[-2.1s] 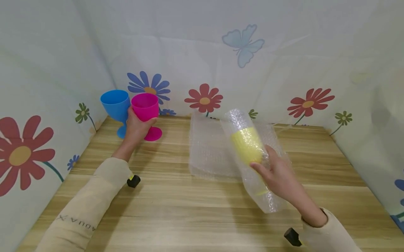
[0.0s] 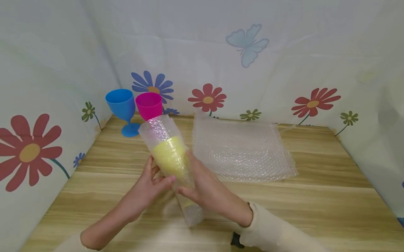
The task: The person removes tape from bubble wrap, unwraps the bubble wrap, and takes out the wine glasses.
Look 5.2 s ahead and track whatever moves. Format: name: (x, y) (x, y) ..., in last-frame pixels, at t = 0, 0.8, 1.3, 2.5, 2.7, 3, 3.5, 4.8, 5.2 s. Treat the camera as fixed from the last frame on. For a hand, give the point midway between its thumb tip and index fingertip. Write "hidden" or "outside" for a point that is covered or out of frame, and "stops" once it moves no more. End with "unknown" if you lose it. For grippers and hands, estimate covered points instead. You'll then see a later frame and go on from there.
yellow plastic wine glass: (174, 165) (163, 164) (163, 166) (164, 168) (165, 168) (165, 168) (164, 168) (165, 169) (159, 169)
clear bubble wrap sheet: (175, 170) (165, 171) (165, 175) (165, 177) (165, 177) (165, 177) (165, 178) (165, 178) (158, 179)
left hand: (162, 160) (158, 160) (158, 170) (156, 171) (155, 172) (154, 172) (154, 172) (155, 164) (151, 156)
right hand: (178, 168) (173, 173) (166, 176) (170, 182) (169, 182) (168, 182) (172, 182) (174, 178) (168, 170)

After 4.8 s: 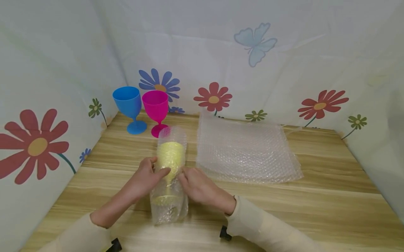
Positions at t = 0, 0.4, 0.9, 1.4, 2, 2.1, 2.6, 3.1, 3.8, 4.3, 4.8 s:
yellow plastic wine glass: (170, 167) (164, 167) (160, 167) (161, 167) (160, 167) (160, 167) (158, 178) (158, 183) stops
clear bubble wrap sheet: (170, 176) (163, 177) (160, 177) (159, 177) (159, 178) (159, 178) (157, 189) (158, 195) (159, 196) stops
left hand: (160, 162) (156, 154) (154, 151) (154, 151) (155, 151) (154, 152) (156, 157) (161, 159) (157, 161) stops
right hand: (179, 176) (173, 168) (178, 175) (182, 204) (171, 160) (173, 164) (174, 167) (175, 170) (175, 170) (174, 168) (167, 165)

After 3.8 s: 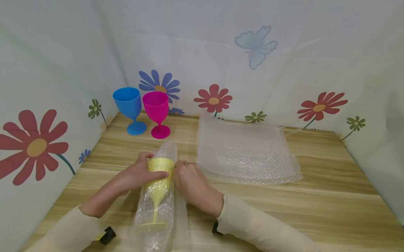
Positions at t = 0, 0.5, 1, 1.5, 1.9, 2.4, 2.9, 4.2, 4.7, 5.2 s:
yellow plastic wine glass: (158, 186) (158, 186) (159, 187) (160, 187) (162, 187) (159, 187) (155, 187) (146, 189) (144, 189) (141, 188)
clear bubble wrap sheet: (160, 197) (161, 198) (162, 199) (164, 199) (165, 199) (163, 199) (157, 199) (152, 200) (154, 199) (150, 199)
left hand: (157, 163) (157, 163) (158, 165) (161, 166) (163, 166) (158, 165) (154, 166) (153, 169) (152, 173) (145, 172)
right hand: (175, 171) (174, 169) (167, 166) (161, 169) (167, 167) (167, 160) (170, 153) (182, 157) (175, 189) (160, 193)

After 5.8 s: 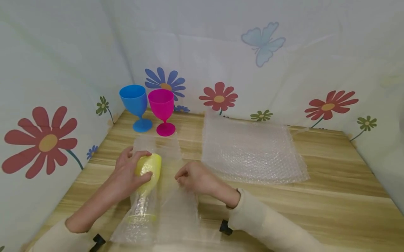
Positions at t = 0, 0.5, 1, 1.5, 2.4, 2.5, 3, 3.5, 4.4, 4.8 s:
yellow plastic wine glass: (147, 180) (152, 174) (149, 174) (144, 172) (133, 170) (132, 170) (131, 168) (128, 168) (122, 167) (120, 167)
clear bubble wrap sheet: (159, 192) (166, 185) (165, 185) (163, 185) (158, 184) (158, 184) (157, 184) (158, 184) (158, 183) (162, 183)
left hand: (150, 164) (153, 160) (148, 163) (145, 161) (129, 163) (128, 163) (129, 160) (125, 157) (118, 155) (116, 155)
right hand: (175, 178) (183, 172) (187, 175) (187, 174) (189, 173) (190, 172) (189, 171) (189, 171) (190, 165) (192, 168)

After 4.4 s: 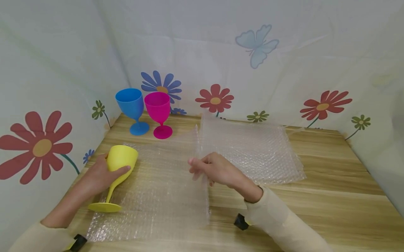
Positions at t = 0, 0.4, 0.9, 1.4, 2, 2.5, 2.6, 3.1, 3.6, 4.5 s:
yellow plastic wine glass: (119, 171) (117, 171) (115, 164) (115, 156) (119, 145) (125, 138) (125, 137) (127, 129) (131, 123) (136, 125)
clear bubble wrap sheet: (155, 186) (159, 186) (179, 178) (204, 166) (230, 161) (244, 158) (246, 157) (253, 150) stops
left hand: (115, 158) (112, 158) (109, 152) (113, 145) (115, 138) (119, 132) (120, 131) (123, 127) (127, 122) (132, 125)
right hand: (187, 167) (189, 170) (210, 163) (239, 158) (261, 154) (274, 150) (276, 149) (280, 146) (282, 146) (280, 142)

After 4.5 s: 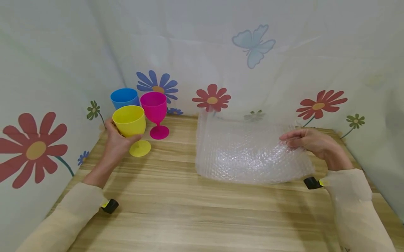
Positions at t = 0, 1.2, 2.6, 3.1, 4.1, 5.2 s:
clear bubble wrap sheet: (251, 148) (243, 148) stops
right hand: (276, 142) (262, 140) (259, 153) (258, 153) (258, 153) (261, 148)

